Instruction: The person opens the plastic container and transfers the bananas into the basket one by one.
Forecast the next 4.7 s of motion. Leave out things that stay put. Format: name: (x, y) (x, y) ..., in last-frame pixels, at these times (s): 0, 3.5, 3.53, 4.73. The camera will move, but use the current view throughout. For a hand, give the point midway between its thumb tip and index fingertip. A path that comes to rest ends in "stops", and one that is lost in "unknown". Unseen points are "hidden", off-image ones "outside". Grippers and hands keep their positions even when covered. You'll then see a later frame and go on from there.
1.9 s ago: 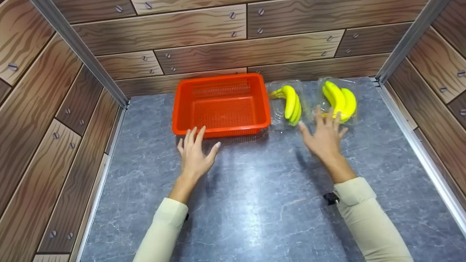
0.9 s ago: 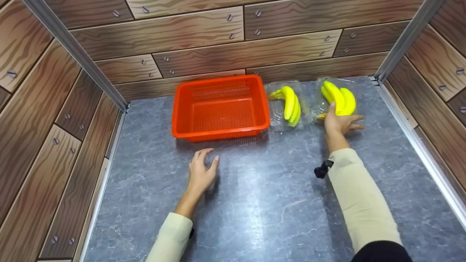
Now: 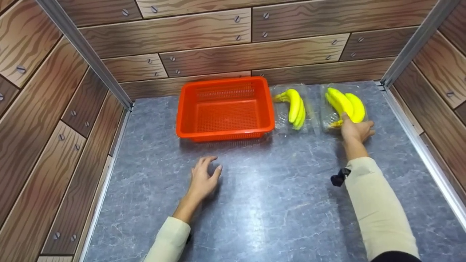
clear plastic clamshell container: (344, 108) hidden hidden (349, 150)
bunch of yellow bananas: (347, 106) hidden hidden (351, 143)
left hand: (227, 165) (323, 158) (323, 158) (331, 154)

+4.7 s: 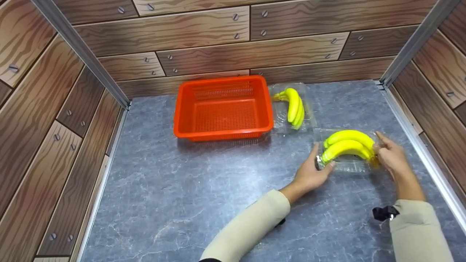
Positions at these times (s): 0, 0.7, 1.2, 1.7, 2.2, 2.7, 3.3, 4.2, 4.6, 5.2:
clear plastic clamshell container: (347, 151) (334, 154) (322, 155) (313, 157) (306, 158) (299, 158) (292, 160) (281, 161) stops
bunch of yellow bananas: (349, 143) (336, 146) (325, 147) (315, 149) (309, 149) (302, 150) (294, 151) (284, 153) stops
left hand: (329, 154) (315, 151) (301, 153) (292, 155) (286, 156) (280, 157) (271, 158) (261, 160) stops
right hand: (380, 141) (367, 143) (353, 145) (343, 146) (337, 147) (330, 148) (322, 148) (311, 149) stops

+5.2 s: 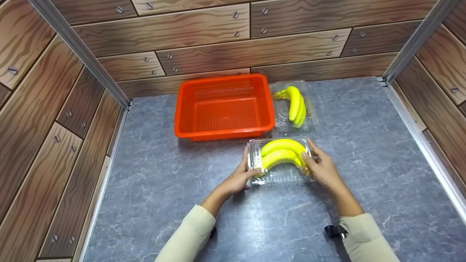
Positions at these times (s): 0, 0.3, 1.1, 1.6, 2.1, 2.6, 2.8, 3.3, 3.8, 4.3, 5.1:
left hand: (260, 159) (260, 158) (259, 159) (258, 159) (258, 159) (265, 160) (278, 162) (293, 168) (299, 166) stops
right hand: (310, 149) (313, 150) (311, 167) (310, 165) stops

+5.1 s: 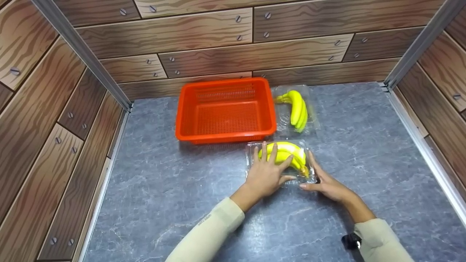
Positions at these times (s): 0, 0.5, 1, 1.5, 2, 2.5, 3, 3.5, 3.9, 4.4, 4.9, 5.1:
left hand: (300, 169) (300, 169) (300, 168) (300, 167) (300, 166) (300, 165) (298, 168) (291, 167) stops

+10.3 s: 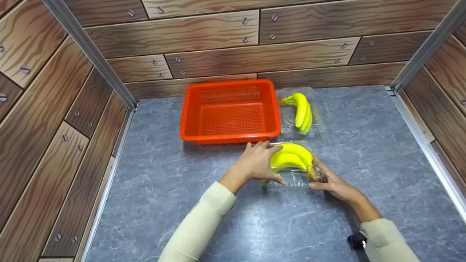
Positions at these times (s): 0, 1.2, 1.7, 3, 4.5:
clear plastic clamshell container: (288, 164) (287, 171) (285, 174) stops
bunch of yellow bananas: (289, 156) (287, 163) (286, 167) (287, 167) (291, 170)
left hand: (290, 167) (290, 147) (274, 125) (291, 167) (289, 178)

